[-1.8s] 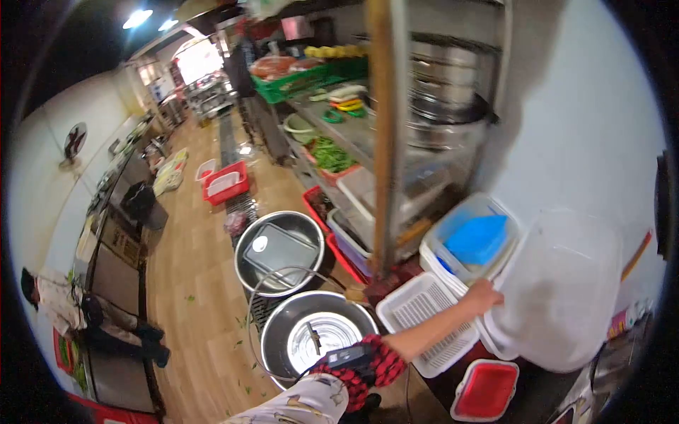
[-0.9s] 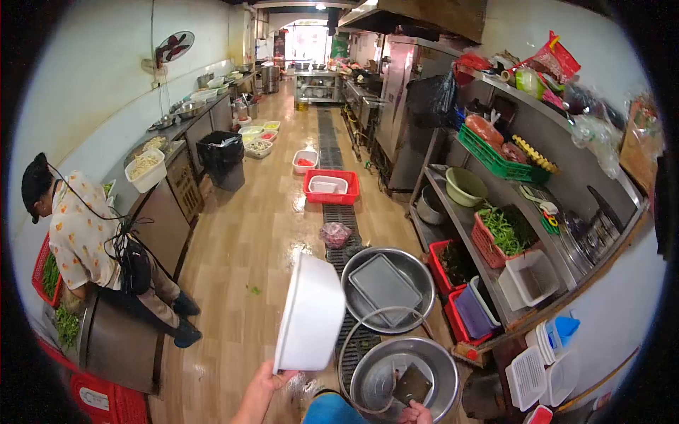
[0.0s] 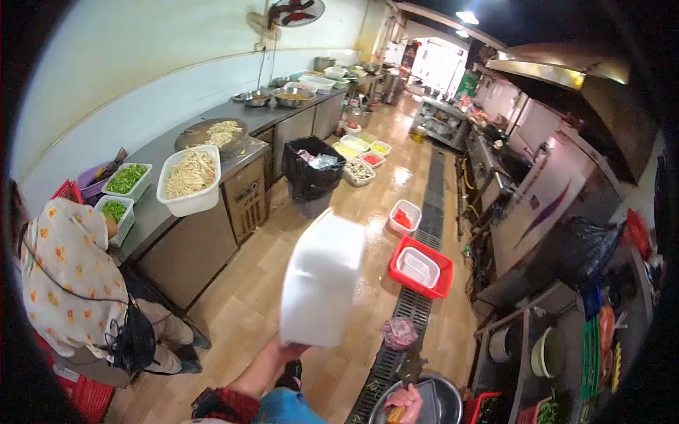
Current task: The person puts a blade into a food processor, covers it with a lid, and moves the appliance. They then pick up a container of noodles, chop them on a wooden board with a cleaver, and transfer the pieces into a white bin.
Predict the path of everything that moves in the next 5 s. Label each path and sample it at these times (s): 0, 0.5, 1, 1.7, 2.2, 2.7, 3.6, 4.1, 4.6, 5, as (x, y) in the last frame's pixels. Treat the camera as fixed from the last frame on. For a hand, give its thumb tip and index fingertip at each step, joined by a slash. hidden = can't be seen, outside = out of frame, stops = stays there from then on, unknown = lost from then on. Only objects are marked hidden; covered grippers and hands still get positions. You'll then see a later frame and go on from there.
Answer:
white plastic tub: (321, 279) (324, 140) (279, 111) (245, 111) stops
cleaver with wooden handle: (410, 369) (413, 250) (343, 135) (272, 115) (252, 123) (245, 123) (235, 118) (247, 93) (231, 107) (224, 129)
pile of chopped noodle pieces: (225, 128) (225, 128) (225, 128) (225, 128) (227, 132) (230, 131) (225, 137) (244, 104) (242, 114) (242, 114)
left hand: (297, 323)/(308, 321) (314, 159)/(314, 163) (279, 115)/(280, 120) (234, 107)/(229, 112) (219, 123)/(209, 123) (230, 119)/(218, 119) (229, 118)/(222, 116) (241, 93)/(234, 92) (224, 131)/(206, 133) (229, 142)/(211, 137)
right hand: (414, 386)/(411, 398) (419, 260)/(415, 269) (348, 143)/(349, 146) (279, 116)/(280, 118) (257, 122)/(257, 125) (248, 123)/(249, 126) (236, 120)/(237, 122) (251, 96)/(252, 98) (241, 105)/(240, 106) (236, 122)/(237, 122)

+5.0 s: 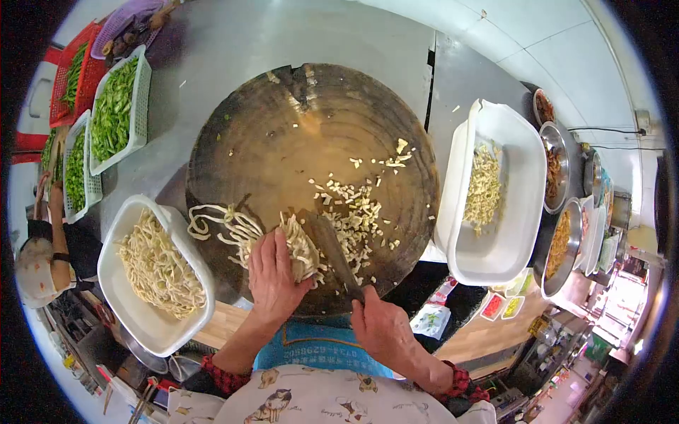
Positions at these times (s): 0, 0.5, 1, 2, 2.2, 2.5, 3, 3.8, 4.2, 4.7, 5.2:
cleaver with wooden handle: (334, 252) (363, 224) (309, 240) (297, 205) (315, 224) (282, 202) (309, 245) (319, 261) (327, 262) (293, 210) (273, 220)
bunch of pale noodles: (281, 250) (285, 241) (281, 238) (272, 242) (273, 243) (265, 239) (267, 241) (274, 241) (279, 243) (268, 239) (256, 238)
left hand: (306, 279)/(280, 228) (315, 273)/(296, 216) (313, 252)/(306, 237) (309, 236)/(305, 224) (304, 242)/(300, 229) (306, 234)/(302, 222) (306, 244)/(300, 227) (302, 254)/(302, 241) (298, 257)/(296, 244) (297, 249)/(294, 239) (293, 248)/(290, 233)
right hand: (355, 306)/(363, 301) (375, 279)/(386, 269) (345, 301)/(352, 298) (335, 255)/(340, 249) (351, 270)/(359, 265) (320, 253)/(332, 248) (343, 297)/(355, 293) (331, 309)/(346, 310) (342, 307)/(357, 308) (316, 255)/(328, 257) (312, 272)/(320, 266)

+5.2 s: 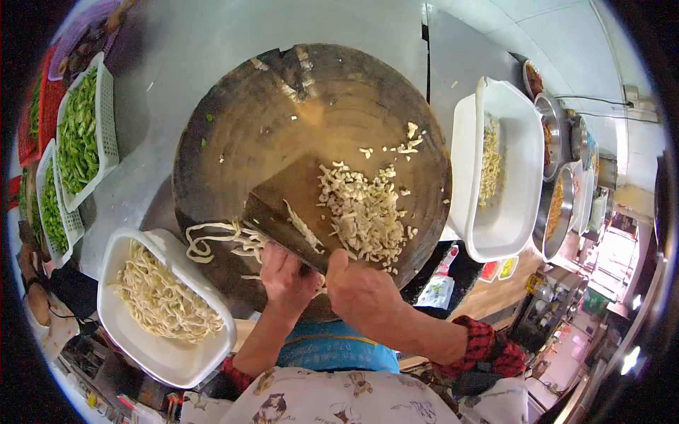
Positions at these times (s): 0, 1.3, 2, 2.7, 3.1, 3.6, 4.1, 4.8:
cleaver with wooden handle: (286, 231) (329, 273) (321, 208) (313, 209) (286, 262) (294, 269) (313, 214) (357, 239)
bunch of pale noodles: (265, 249) (296, 264) (302, 264) (299, 265) (287, 263) (284, 261) (290, 265) (325, 229)
left hand: (311, 257)/(308, 242) (289, 267)/(281, 246) (295, 264)/(290, 256) (290, 269)/(286, 259) (292, 270)/(282, 250) (284, 271)/(276, 259) (280, 267)/(277, 252) (335, 268)/(277, 247)
right hand: (340, 280)/(348, 273) (367, 319)/(382, 316) (348, 271)/(367, 270) (333, 270)/(354, 268) (324, 310)/(341, 305) (333, 320)/(352, 315) (338, 262)/(358, 258) (395, 296)/(407, 290)

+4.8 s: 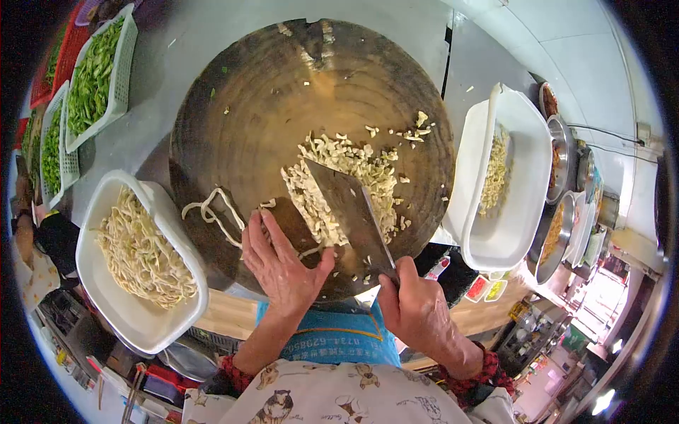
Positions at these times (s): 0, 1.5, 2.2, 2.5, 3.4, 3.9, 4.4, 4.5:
cleaver with wooden handle: (350, 215) (301, 236) (276, 221) (319, 246) (301, 231) (287, 234) (278, 225) (288, 212)
bunch of pale noodles: (318, 201) (341, 192) stops
left hand: (322, 247)/(266, 211) (311, 263)/(306, 241) (311, 257)/(306, 240) (305, 256)/(302, 241) (304, 257)/(299, 244) (302, 261)/(297, 247) (296, 262)/(295, 250) (295, 264)/(295, 251)
right hand: (381, 283)/(395, 278) (349, 292)/(354, 287) (339, 280)/(344, 273) (362, 291)/(373, 285) (331, 270)/(347, 268) (325, 279)/(335, 274) (313, 283)/(333, 281) (319, 268)/(340, 265)

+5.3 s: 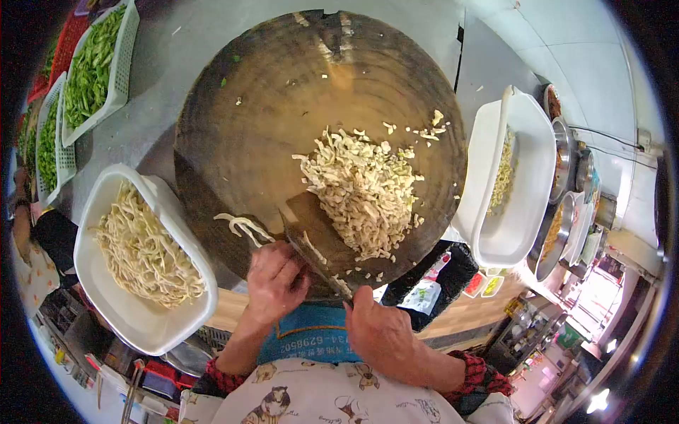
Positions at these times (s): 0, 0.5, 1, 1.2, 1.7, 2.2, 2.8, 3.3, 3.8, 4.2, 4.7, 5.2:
cleaver with wooden handle: (313, 258) (309, 261) (306, 262) (297, 241) (279, 231) (325, 236) (426, 233) (404, 198) (546, 197) (502, 171) (419, 192) (393, 209)
bunch of pale noodles: (361, 191) (361, 191) (361, 191) (361, 191) (361, 191) (360, 192) (363, 190) (367, 190) (513, 178) (504, 172) stops
left hand: (305, 274)/(302, 260) (305, 273)/(305, 257) (302, 271)/(302, 262) (301, 271)/(303, 260) (292, 271)/(293, 260) (292, 266)/(293, 260) (393, 227)/(362, 150) (411, 210)/(407, 159) (544, 204)/(561, 166) (379, 112)/(387, 87) (373, 247)/(371, 227) (419, 216)/(402, 171)
right hand: (342, 308)/(360, 307) (341, 310)/(360, 307) (334, 309)/(353, 307) (323, 279)/(344, 278) (316, 283)/(328, 283) (362, 285)/(378, 278) (417, 271)/(413, 271) (399, 248)/(395, 236) (543, 236)/(547, 237) (514, 232)/(520, 226) (435, 261)/(440, 256) (402, 259)/(396, 250)

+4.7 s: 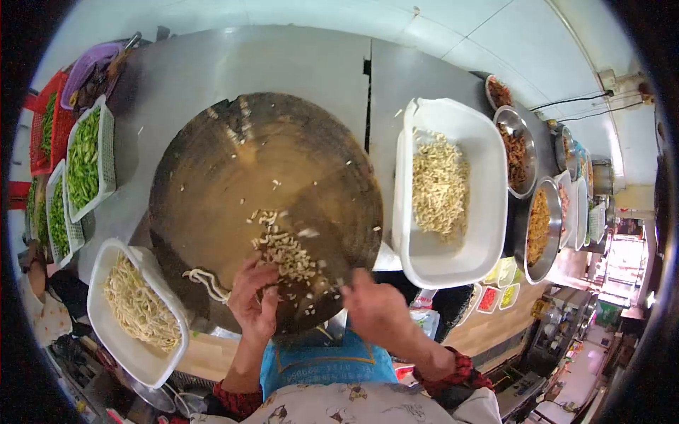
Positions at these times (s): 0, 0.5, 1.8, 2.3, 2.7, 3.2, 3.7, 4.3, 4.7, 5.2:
cleaver with wooden handle: (324, 233) (312, 252) (280, 193) (277, 199) stops
handful of pale noodles: hidden hidden hidden hidden (129, 323) (145, 310) (144, 311) (120, 331) (128, 329) (126, 326)
left hand: (280, 286)/(278, 269) (325, 254)/(297, 219) (122, 322)/(111, 307) (142, 325)/(133, 312) (133, 354)/(130, 346) (153, 317)/(117, 285) (158, 316)/(136, 297) (130, 342)/(110, 323) (134, 345)/(121, 309) (121, 336)/(117, 319)
right hand: (349, 293)/(356, 287) (321, 295)/(321, 288) (309, 245)/(317, 228) (157, 306)/(148, 288) (138, 306)/(120, 286) (148, 292)/(138, 278) (149, 318)/(137, 299) (141, 347)/(129, 310) (155, 339)/(131, 309) (171, 336)/(156, 321)

